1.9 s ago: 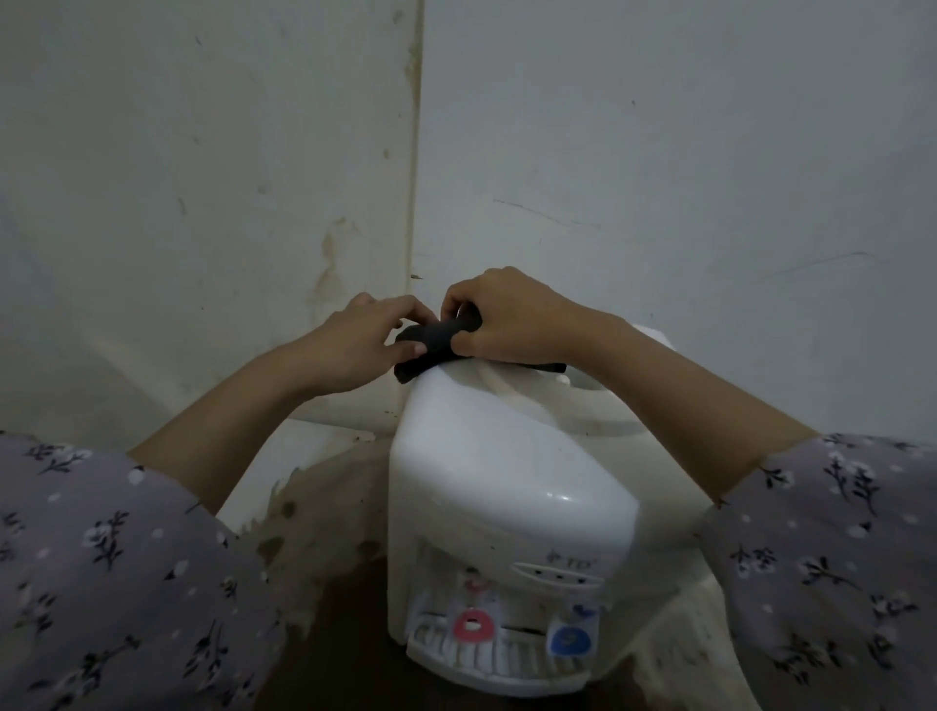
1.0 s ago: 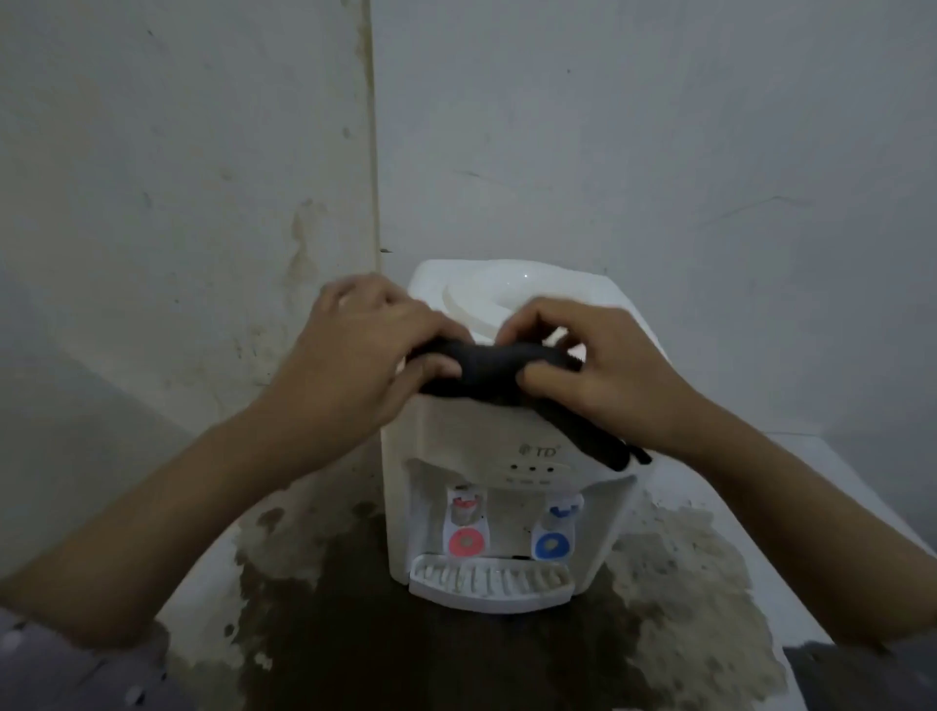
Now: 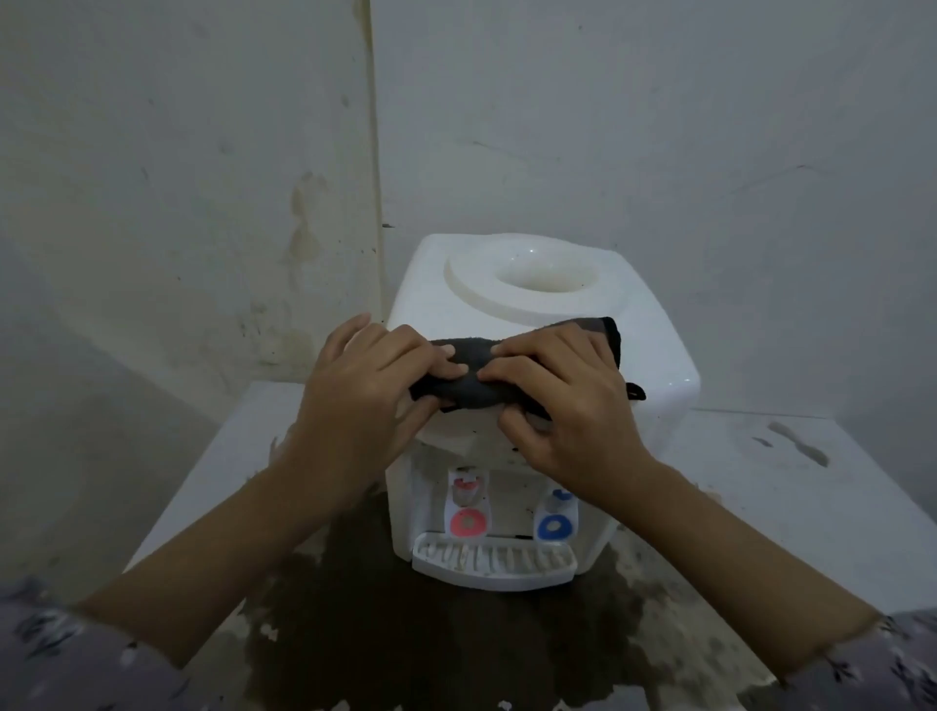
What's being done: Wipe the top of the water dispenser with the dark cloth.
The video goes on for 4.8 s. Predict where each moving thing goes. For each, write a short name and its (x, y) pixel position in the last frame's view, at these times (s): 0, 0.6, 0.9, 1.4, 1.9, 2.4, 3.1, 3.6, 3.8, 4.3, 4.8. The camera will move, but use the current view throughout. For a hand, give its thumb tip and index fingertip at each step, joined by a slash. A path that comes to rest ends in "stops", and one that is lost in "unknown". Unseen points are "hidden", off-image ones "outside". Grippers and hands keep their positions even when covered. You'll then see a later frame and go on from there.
dark grey cloth: (483, 372) (578, 375) (639, 343) (547, 343) (489, 409) (485, 332) (465, 402) (486, 306) (595, 315) (530, 279) (593, 291)
left hand: (442, 389)/(447, 361) (535, 366)/(549, 327) (493, 269)/(519, 268) (490, 281)/(520, 273) (423, 295)/(440, 292) (397, 298)/(418, 294) (359, 371)/(357, 351) (442, 291)/(440, 261) (491, 275)/(506, 259) (513, 271)/(521, 268) (511, 306)/(521, 275)
right hand: (509, 383)/(490, 365) (616, 383)/(595, 348) (645, 354)/(634, 325) (539, 344)/(542, 340) (414, 399)/(411, 378) (501, 342)/(501, 332) (377, 383)/(375, 357) (493, 283)/(457, 269) (584, 262)/(542, 231) (545, 266)/(505, 275) (536, 275)/(515, 289)

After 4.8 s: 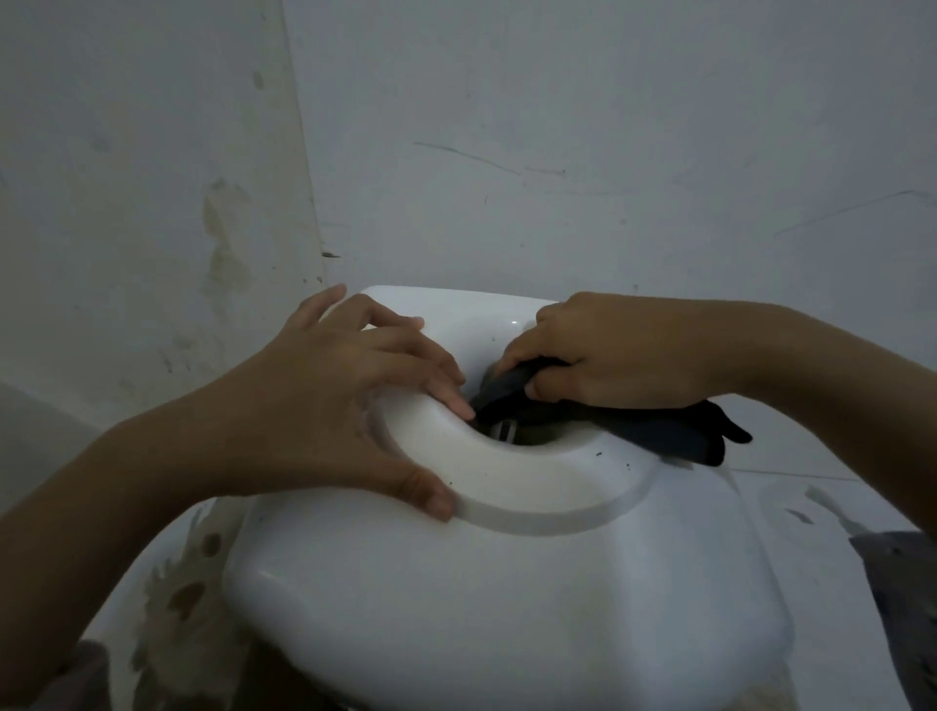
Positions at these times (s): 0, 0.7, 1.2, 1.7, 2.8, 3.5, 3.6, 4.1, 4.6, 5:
dark grey cloth: (608, 416) (516, 360) (562, 331) (643, 474) (592, 353) (524, 374) (521, 402) (638, 346) (556, 372) (610, 432)
left hand: (457, 512)/(490, 406) (451, 522)/(503, 393) (455, 526)/(497, 407) (456, 524)/(492, 419) (447, 534)/(454, 345) (449, 551)/(445, 300) (450, 547)/(442, 274) (455, 535)/(450, 276) (452, 532)/(456, 278) (446, 534)/(453, 286)
right hand: (518, 383)/(486, 396) (520, 351)/(481, 373) (526, 340)/(480, 342) (544, 403)/(529, 419) (563, 364)/(552, 331) (457, 360)/(473, 323) (465, 405)/(475, 365) (571, 308)/(584, 288) (484, 355)/(481, 328) (496, 406)/(493, 387)

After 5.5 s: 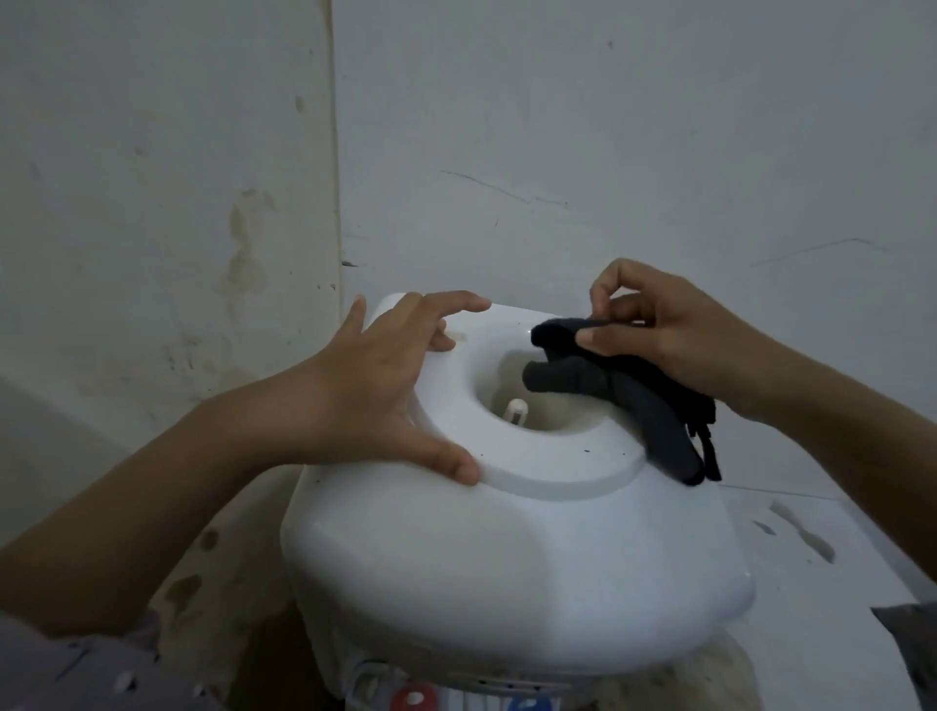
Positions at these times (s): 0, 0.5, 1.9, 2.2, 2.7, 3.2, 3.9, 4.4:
dark grey cloth: (632, 387) (657, 421) (488, 388) (508, 429) (636, 448) (620, 388) (556, 510) (483, 423)
left hand: (488, 492)/(504, 301) (489, 491)/(502, 321) (466, 487)/(473, 312) (476, 475)/(494, 362) (519, 411)/(576, 365) (484, 448)/(506, 366) (448, 438)/(456, 284) (432, 404)/(476, 377)
right hand: (571, 329)/(596, 319) (631, 329)/(660, 341) (460, 387)/(414, 381) (521, 433)/(477, 448) (679, 419)/(648, 439) (576, 396)/(591, 386) (502, 397)/(492, 421) (463, 411)/(503, 423)

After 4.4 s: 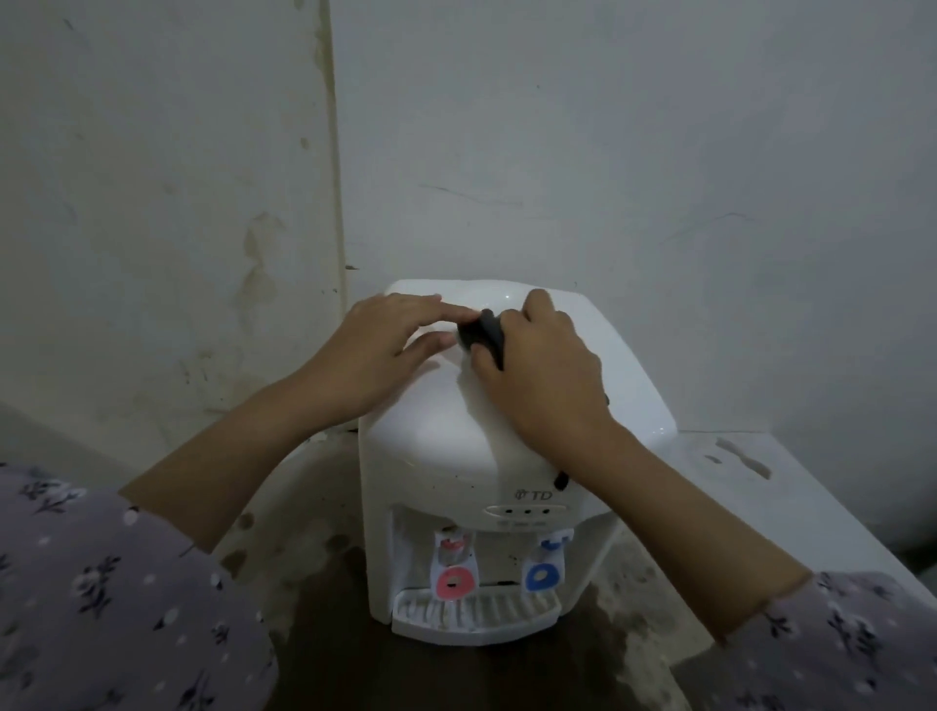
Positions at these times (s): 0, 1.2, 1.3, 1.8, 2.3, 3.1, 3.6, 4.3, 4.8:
dark grey cloth: (489, 337) (419, 333) (416, 317) (416, 294) (408, 356) (504, 562) (607, 593) (535, 503) (540, 493)
left hand: (456, 324)/(481, 308) (407, 315)/(429, 265) (399, 296)/(420, 256) (396, 280)/(409, 268) (379, 350)/(387, 316) (476, 556)/(477, 537) (561, 513)/(558, 497) (480, 433)/(415, 342) (486, 503)/(499, 436)
right hand: (476, 327)/(502, 338) (411, 309)/(417, 265) (407, 284)/(411, 253) (416, 275)/(408, 271) (413, 340)/(387, 324) (528, 557)/(491, 551) (606, 510)/(570, 489) (595, 436)/(589, 377) (573, 511)/(577, 395)

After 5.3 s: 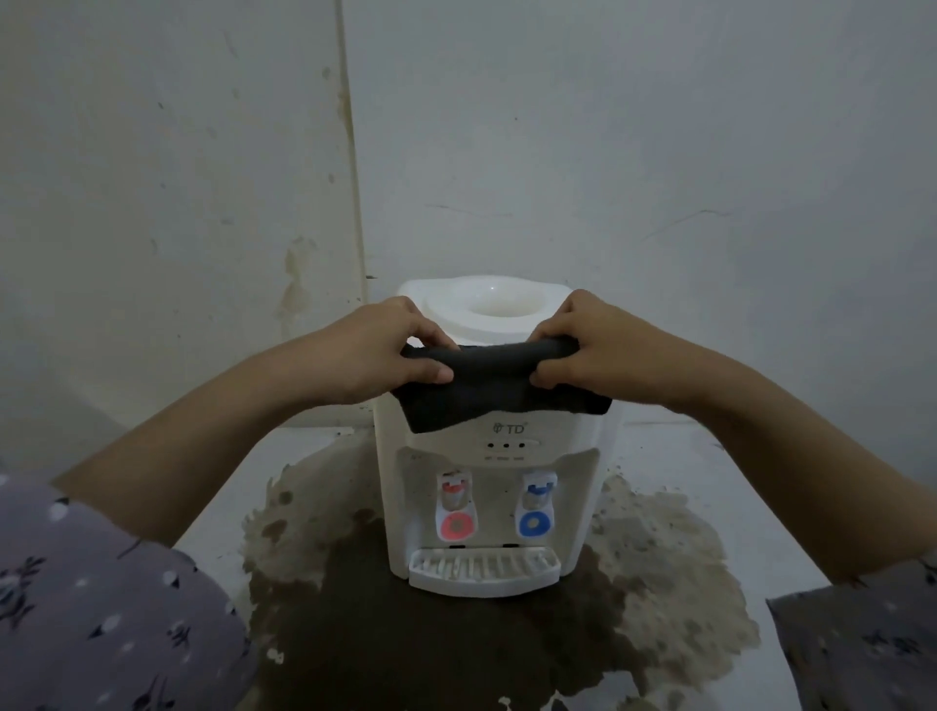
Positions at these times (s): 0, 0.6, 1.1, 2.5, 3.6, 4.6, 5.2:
dark grey cloth: (493, 380) (523, 355) (520, 363) (558, 289) (541, 280) (423, 299) (418, 351)
left hand: (455, 364)/(465, 351) (494, 318)/(480, 324) (511, 326)/(517, 313) (515, 316)/(527, 307) (422, 277)/(426, 272) (396, 297)/(401, 287) (391, 351)/(400, 327)
right hand: (525, 370)/(526, 375) (557, 322)/(572, 304) (532, 328)/(548, 327) (550, 280)/(521, 272) (541, 273)/(513, 273) (420, 294)/(397, 302) (429, 360)/(397, 351)

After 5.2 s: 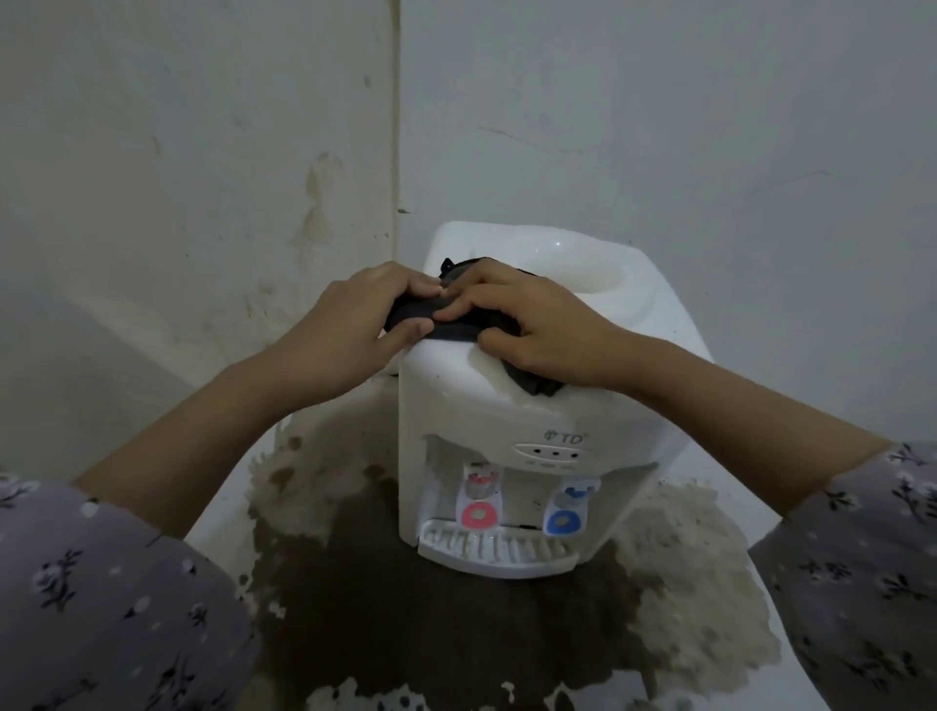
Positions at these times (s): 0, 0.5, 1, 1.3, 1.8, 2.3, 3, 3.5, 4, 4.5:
dark grey cloth: (466, 320) (459, 363) (470, 321) (503, 335) (638, 348) (690, 329) (672, 423) (690, 431) (559, 471) (631, 434)
left hand: (432, 316)/(445, 286) (416, 381)/(418, 338) (422, 361)/(429, 323) (465, 318)/(477, 291) (611, 335)/(609, 314) (667, 308)/(658, 290) (653, 434)/(669, 421) (643, 394)/(646, 351) (616, 365)/(626, 347) (598, 379)/(614, 352)
right hand: (480, 334)/(439, 316) (469, 400)/(425, 373) (465, 352)/(450, 366) (516, 344)/(478, 321) (663, 374)/(617, 340) (715, 340)/(675, 321) (629, 459)/(647, 430) (667, 451)/(717, 408) (544, 483)/(554, 464) (638, 427)/(651, 412)

